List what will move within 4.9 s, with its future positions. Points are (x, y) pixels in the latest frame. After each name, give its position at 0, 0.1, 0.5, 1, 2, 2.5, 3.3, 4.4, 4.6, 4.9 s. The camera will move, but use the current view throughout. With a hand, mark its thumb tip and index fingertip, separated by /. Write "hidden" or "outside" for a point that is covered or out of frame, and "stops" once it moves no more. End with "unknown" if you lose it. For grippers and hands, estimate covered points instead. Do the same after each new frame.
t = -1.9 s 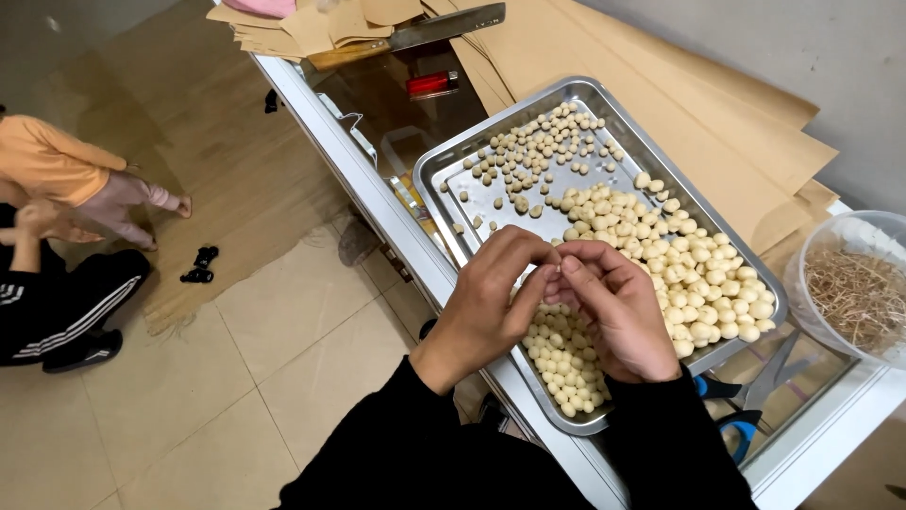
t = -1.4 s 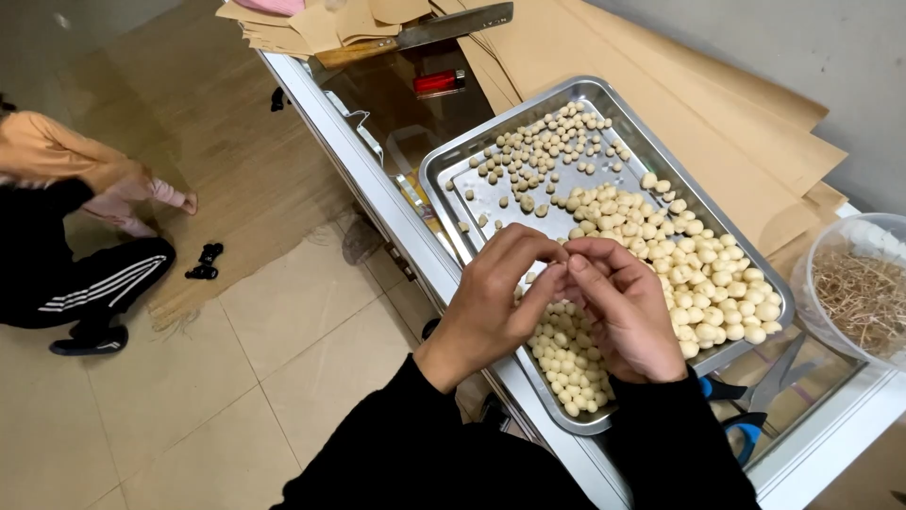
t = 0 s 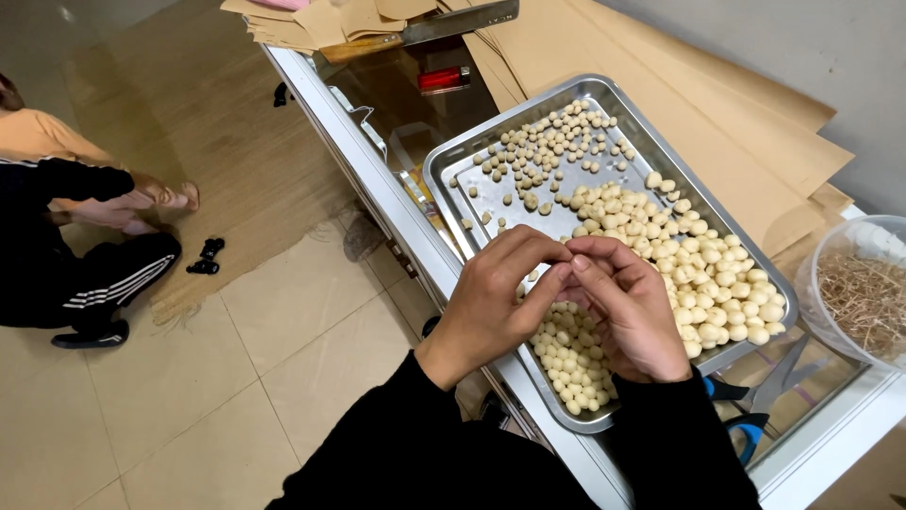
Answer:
left hand: (566, 266)/(571, 261) (566, 266)/(572, 260) (566, 266)/(571, 256) (566, 268)/(573, 259) (559, 266)/(565, 260) (556, 263)/(562, 260) (484, 185)/(480, 181) (519, 211)/(524, 205) (500, 185)/(506, 175) (492, 183)/(498, 169)
right hand: (580, 262)/(571, 243) (581, 262)/(572, 244) (581, 262)/(576, 241) (580, 262)/(576, 242) (579, 261)/(575, 244) (581, 256)/(571, 243) (644, 236)/(629, 234) (658, 233)/(643, 233) (672, 227)/(658, 226) (722, 157)/(707, 155)

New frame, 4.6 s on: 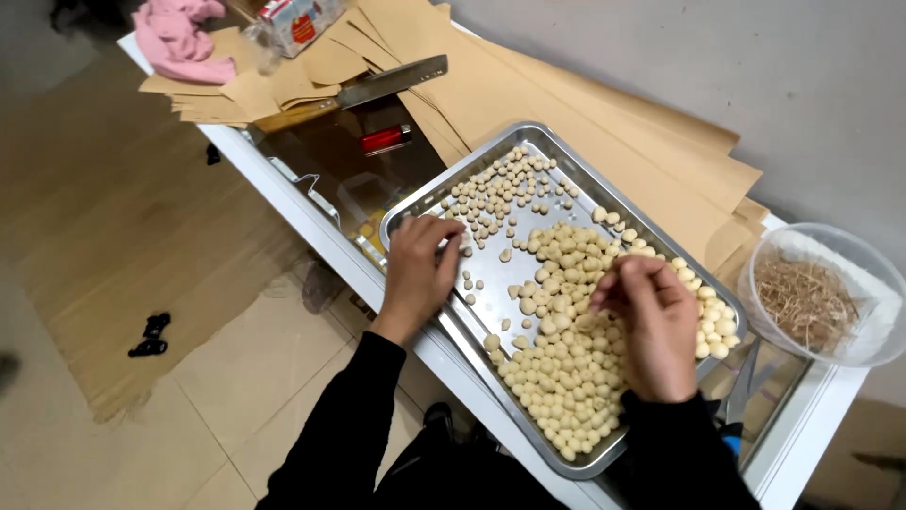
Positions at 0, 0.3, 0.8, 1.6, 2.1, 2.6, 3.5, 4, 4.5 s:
small pale dough ball: hidden hidden hidden hidden (713, 180) (736, 174) (684, 137) (657, 117) (734, 169)
left hand: (460, 241)/(465, 231) (452, 242)/(455, 226) (510, 249)/(510, 238) (669, 167)/(668, 178) (702, 183)/(728, 165) (748, 185)/(775, 171) (454, 27)/(461, 29) (655, 115)/(669, 107) (742, 169)/(746, 165)
right hand: (628, 266)/(616, 264) (661, 202)/(647, 201) (637, 197)/(634, 192) (663, 191)/(663, 186) (715, 188)/(718, 176) (735, 189)/(742, 176) (485, 14)/(470, 8) (654, 128)/(654, 122) (727, 178)/(722, 170)

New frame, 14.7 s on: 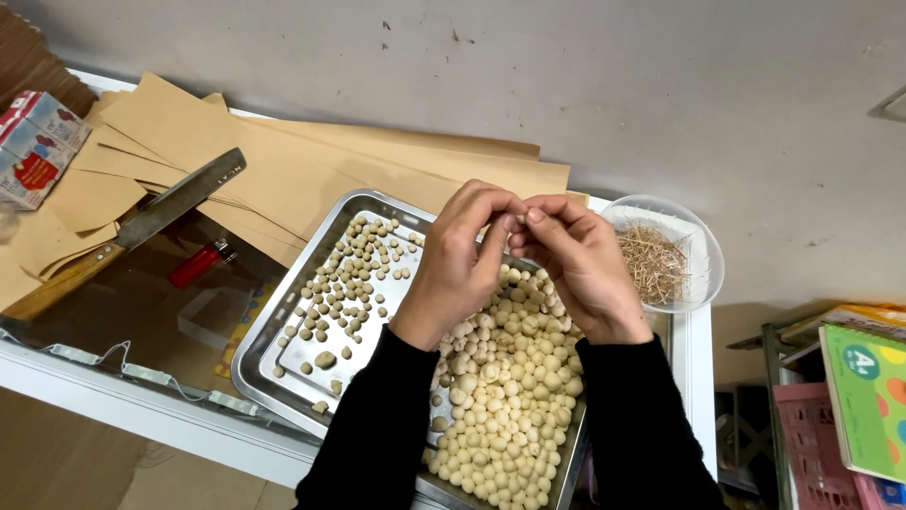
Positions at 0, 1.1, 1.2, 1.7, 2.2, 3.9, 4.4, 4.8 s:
left hand: (510, 214)/(521, 211) (515, 216)/(518, 216) (513, 215)/(517, 213) (512, 217)/(523, 211) (535, 227)/(540, 208) unknown
right hand: (532, 213)/(521, 209) (534, 215)/(525, 203) (534, 214)/(522, 207) (530, 218)/(526, 201) (542, 215)/(538, 194) (483, 225)/(476, 220) (471, 227)/(464, 224) (465, 250)/(462, 238)

